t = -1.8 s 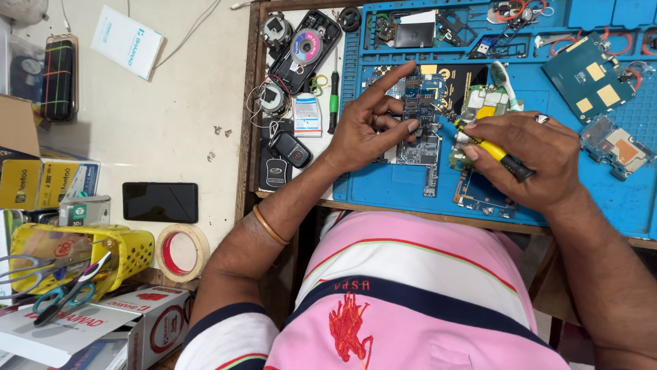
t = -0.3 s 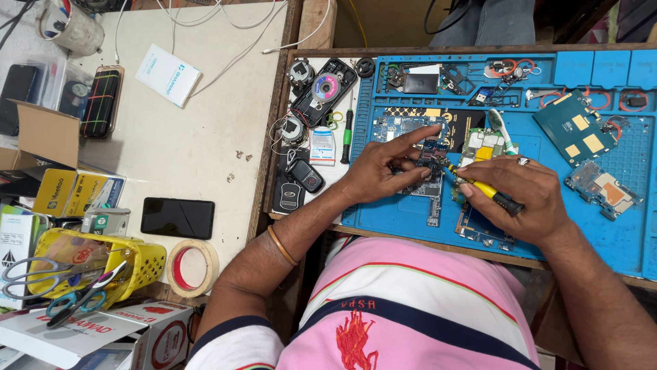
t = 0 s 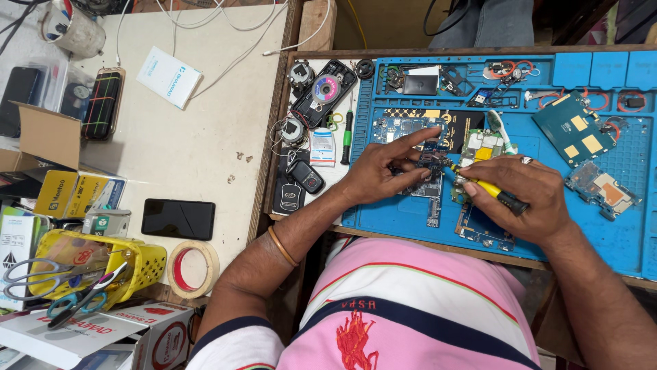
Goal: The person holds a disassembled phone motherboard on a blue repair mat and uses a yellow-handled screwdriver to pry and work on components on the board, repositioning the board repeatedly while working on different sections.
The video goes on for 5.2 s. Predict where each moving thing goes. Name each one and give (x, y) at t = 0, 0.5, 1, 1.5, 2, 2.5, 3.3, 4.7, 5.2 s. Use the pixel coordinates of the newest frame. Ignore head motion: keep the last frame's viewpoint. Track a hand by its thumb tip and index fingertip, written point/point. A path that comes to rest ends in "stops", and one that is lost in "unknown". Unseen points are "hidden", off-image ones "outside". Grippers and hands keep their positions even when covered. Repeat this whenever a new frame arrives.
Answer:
yellow and black screwdriver: (483, 185) (481, 186) (502, 175) (486, 182) (497, 179) (474, 185) (480, 186) (487, 189) (488, 199)
small dark blue phone motherboard: (432, 154) (433, 156) (424, 138) (428, 146) (425, 141) (422, 138) (428, 146) (438, 155) (436, 159)
left hand: (425, 177)/(434, 126) (425, 177)/(435, 127) (418, 163)/(409, 105) (420, 168)/(418, 112) (419, 165)/(417, 111) (418, 165)/(413, 106) (422, 163)/(423, 112) (432, 179)/(439, 137) (430, 182)/(437, 142)
right hand: (467, 188)/(467, 175) (466, 189)/(466, 176) (489, 172)/(491, 161) (473, 181)/(474, 167) (478, 176)/(478, 163) (461, 190)/(462, 175) (467, 191)/(466, 175) (471, 191)/(471, 176) (471, 197)/(469, 185)

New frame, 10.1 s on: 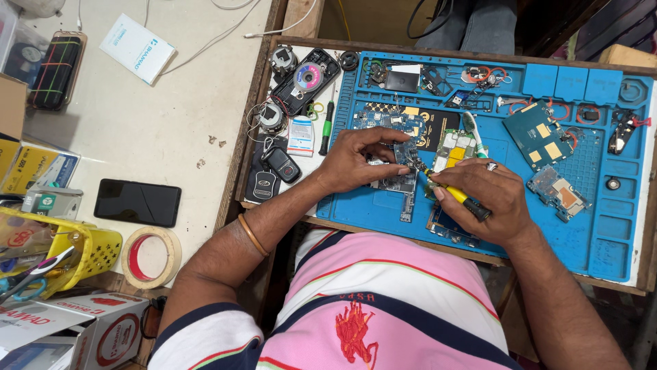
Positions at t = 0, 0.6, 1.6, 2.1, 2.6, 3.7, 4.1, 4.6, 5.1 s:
right hand: (437, 192)/(437, 182) (437, 193)/(435, 182) (440, 190)/(440, 180) (439, 189)/(438, 179) (443, 185)/(442, 177) (441, 187)/(440, 178) (444, 184)/(443, 175) (445, 180)/(445, 171) (439, 186)/(436, 173)

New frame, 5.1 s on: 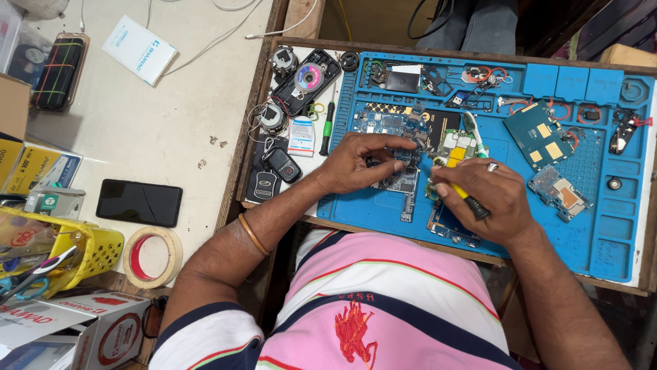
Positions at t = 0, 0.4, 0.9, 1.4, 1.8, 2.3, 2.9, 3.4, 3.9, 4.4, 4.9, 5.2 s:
yellow and black screwdriver: (456, 187) (451, 184) (460, 173) (455, 180) (446, 184) (445, 185) (459, 180) (460, 180) (460, 182) (441, 190) stops
small dark blue phone motherboard: (410, 147) (412, 143) (412, 141) (412, 143) (402, 150) (401, 151) (404, 149) (409, 151) (410, 146) (404, 152) (404, 163) (405, 161)
left hand: (397, 167)/(412, 146) (398, 165)/(400, 161) (399, 163)/(407, 125) (398, 161)/(407, 133) (395, 150)/(404, 140) (395, 149)/(402, 141) (395, 149)/(402, 142) (397, 165)/(401, 146) (393, 158)/(396, 141) (397, 174)/(401, 106) (397, 187)/(411, 119) (399, 191)/(409, 116)
right hand: (439, 186)/(437, 173) (434, 189)/(433, 168) (447, 177)/(445, 155) (442, 182)/(440, 162) (438, 189)/(433, 171) (440, 187)/(436, 170) (448, 180)/(443, 164) (447, 179)/(446, 162) (447, 181)/(444, 164) (429, 195)/(423, 174) stops

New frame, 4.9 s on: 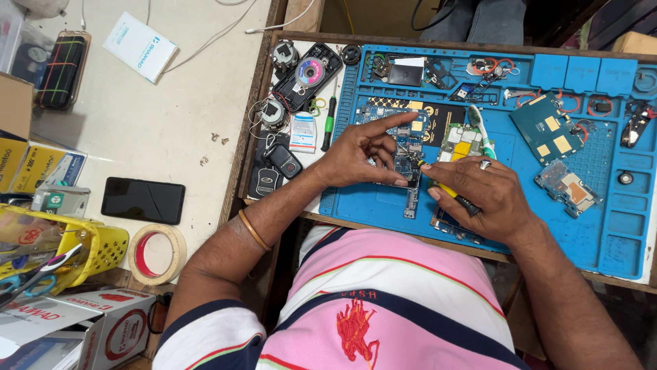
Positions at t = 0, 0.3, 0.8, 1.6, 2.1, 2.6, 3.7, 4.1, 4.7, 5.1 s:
yellow and black screwdriver: (442, 186) (442, 186) (443, 189) (450, 181) (448, 183) (450, 182) (465, 169) (461, 172) (464, 176) (466, 179)
small dark blue phone motherboard: (408, 159) (409, 157) (405, 140) (405, 139) (406, 142) (406, 145) (409, 143) (421, 167) (430, 170) (428, 165)
left hand: (401, 184)/(415, 114) (402, 188)/(413, 111) (403, 172)/(404, 103) (404, 169)/(404, 101) (405, 170)/(410, 123) (404, 175)/(410, 129) (402, 167)/(409, 126) (412, 189)/(424, 149) (420, 189)/(433, 152) (415, 181)/(426, 142)
right hand: (431, 194)/(425, 172) (430, 194)/(426, 171) (434, 195)/(428, 176) (440, 187)/(435, 169) (438, 189)/(433, 171) (442, 186)/(436, 168) (446, 170)/(448, 159) (437, 176)/(442, 159) (443, 177)/(444, 171) (444, 175)/(440, 172)

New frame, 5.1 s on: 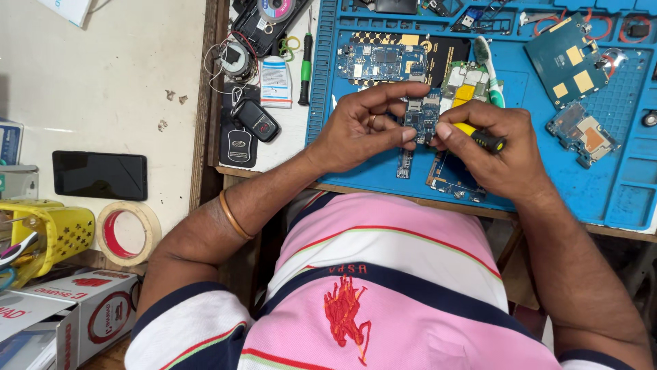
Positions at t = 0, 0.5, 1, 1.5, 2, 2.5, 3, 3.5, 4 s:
yellow and black screwdriver: (467, 131) (457, 127) (453, 129) (452, 129) (460, 125) (438, 133) (458, 134) (449, 145) (443, 137)
small dark blue phone motherboard: (423, 116) (421, 121) (422, 126) (422, 123) (432, 101) (410, 116) (404, 101) (370, 79) (375, 85)
left hand: (408, 135)/(422, 88) (411, 137)/(427, 97) (411, 144)/(427, 109) (411, 141)/(425, 105) (405, 129)/(412, 85) (411, 143)/(417, 98) (403, 121)/(413, 84) (354, 62)/(400, 62) (355, 62)/(410, 75)
right hand: (442, 128)/(437, 124) (433, 130)/(436, 121) (428, 137)/(439, 128) (427, 138)/(436, 126) (433, 127)/(449, 115) (415, 144)/(427, 123) (425, 135)/(441, 122) (439, 148)/(436, 125) (430, 144)/(433, 116)

